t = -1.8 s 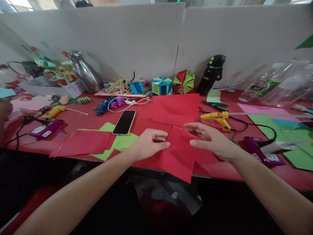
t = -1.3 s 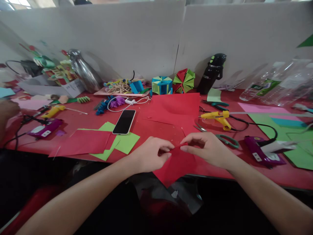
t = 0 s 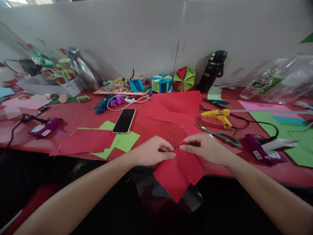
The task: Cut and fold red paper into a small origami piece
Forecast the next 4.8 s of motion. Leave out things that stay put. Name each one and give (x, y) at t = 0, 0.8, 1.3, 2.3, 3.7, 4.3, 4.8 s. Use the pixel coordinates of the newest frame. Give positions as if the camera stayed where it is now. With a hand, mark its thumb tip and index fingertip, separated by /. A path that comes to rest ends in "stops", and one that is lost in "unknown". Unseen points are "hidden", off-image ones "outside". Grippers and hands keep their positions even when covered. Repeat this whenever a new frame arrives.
red origami paper: (179, 170) (180, 160) (177, 138) (177, 138) (176, 141) (175, 142) (174, 154)
left hand: (178, 157)/(176, 161) (177, 148)/(171, 151) (173, 141)/(171, 141) (171, 141)/(175, 134) (166, 141)/(174, 137) (168, 141)/(173, 138) (171, 138)/(172, 137)
right hand: (180, 148)/(183, 153) (182, 145)/(183, 145) (179, 159)/(173, 151) (186, 141)/(187, 135) (191, 144)/(186, 140) (192, 146)/(185, 141) (186, 154)/(180, 136)

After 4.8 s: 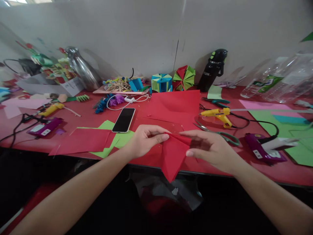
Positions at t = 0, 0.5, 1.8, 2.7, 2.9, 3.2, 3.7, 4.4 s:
red origami paper: (174, 153) (177, 153) (172, 156) (176, 155) (177, 164) (175, 165) (177, 169) (176, 165)
left hand: (170, 137)/(171, 136) (173, 136)/(178, 137) (170, 144)/(171, 146) (172, 144)/(169, 149) (173, 154)/(168, 157) (176, 154)/(163, 158) (178, 155)/(168, 159) (172, 146)/(162, 150)
right hand: (185, 153)/(180, 135) (182, 141)/(182, 143) (178, 144)/(178, 148) (188, 135)/(191, 146) (184, 139)/(188, 149) (179, 144)/(181, 153) (177, 149)/(186, 160) (179, 146)/(196, 156)

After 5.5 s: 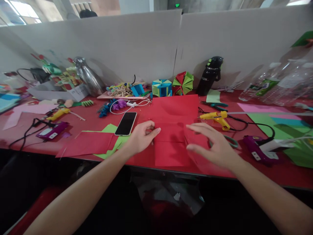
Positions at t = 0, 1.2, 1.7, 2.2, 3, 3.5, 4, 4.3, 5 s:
red origami paper: (169, 144) (183, 161) (175, 161) (174, 161) (179, 152) (177, 144) (179, 137) (179, 137) (172, 137)
left hand: (162, 129)/(155, 134) (175, 146)/(177, 150) (173, 144)/(176, 146) (173, 144)/(175, 147) (173, 138)/(169, 146) (174, 135)/(162, 146) (174, 141)/(171, 144) (174, 141)/(170, 143) (170, 134)/(162, 140)
right hand: (189, 149)/(186, 130) (180, 144)/(179, 143) (181, 145)/(178, 148) (181, 146)/(176, 147) (189, 136)/(188, 138) (189, 131)/(187, 130) (190, 126)/(189, 127) (188, 127)/(187, 128) (178, 143)/(182, 145)

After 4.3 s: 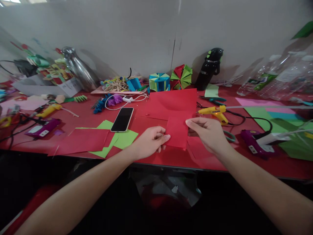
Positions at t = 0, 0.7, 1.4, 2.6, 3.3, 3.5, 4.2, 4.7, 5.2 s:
red origami paper: (177, 132) (169, 133) (168, 133) (177, 149) (174, 136) (172, 136) (175, 138) (169, 150) (163, 155)
left hand: (171, 137)/(167, 139) (168, 130)/(159, 135) (167, 129)/(159, 135) (172, 142)/(169, 147) (175, 150)/(169, 124) (174, 147)/(172, 126) (168, 140)/(171, 129) (168, 139)/(164, 123) (167, 142)/(166, 140)
right hand: (186, 121)/(185, 123) (176, 138)/(180, 140) (173, 143)/(181, 149) (185, 132)/(184, 136) (182, 135)/(189, 146) (179, 139)/(187, 144) (177, 139)/(175, 129) (183, 140)/(180, 138) (184, 132)/(183, 132)

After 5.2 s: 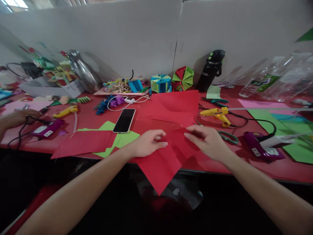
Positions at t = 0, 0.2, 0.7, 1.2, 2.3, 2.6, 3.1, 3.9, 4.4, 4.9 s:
red origami paper: (165, 157) (167, 158) (162, 154) (169, 148) (168, 137) (166, 138) (167, 140) stops
left hand: (169, 143)/(168, 141) (169, 140)/(170, 139) (170, 136)/(166, 138) (167, 135)/(165, 131) (163, 132)/(161, 128) (157, 139)/(163, 129) (159, 144)/(165, 144) (157, 150)/(162, 136) (169, 161)/(169, 143) (174, 166)/(170, 143)
right hand: (186, 134)/(185, 134) (189, 137)/(182, 135) (184, 137)/(183, 127) (185, 132)/(189, 124) (175, 152)/(172, 141) (172, 162)/(170, 143) (170, 152)/(169, 144) (175, 146)/(177, 148) (176, 145)/(179, 147) (173, 143)/(179, 146)

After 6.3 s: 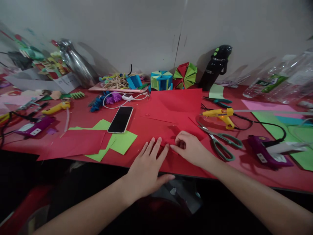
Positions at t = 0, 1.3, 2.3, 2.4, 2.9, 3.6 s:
red origami paper: (169, 140) (170, 142) (177, 141) (177, 141) (181, 150) (180, 154)
left hand: (174, 178)/(169, 146) (170, 193)/(165, 147) (173, 188)/(169, 148) (175, 187)/(170, 151) (177, 152)/(178, 143) (178, 156)/(175, 139)
right hand: (172, 145)/(178, 147) (178, 164)/(169, 150) (202, 143)/(207, 130) (198, 139)/(204, 126) (185, 135)/(180, 123) (185, 132)/(183, 129)

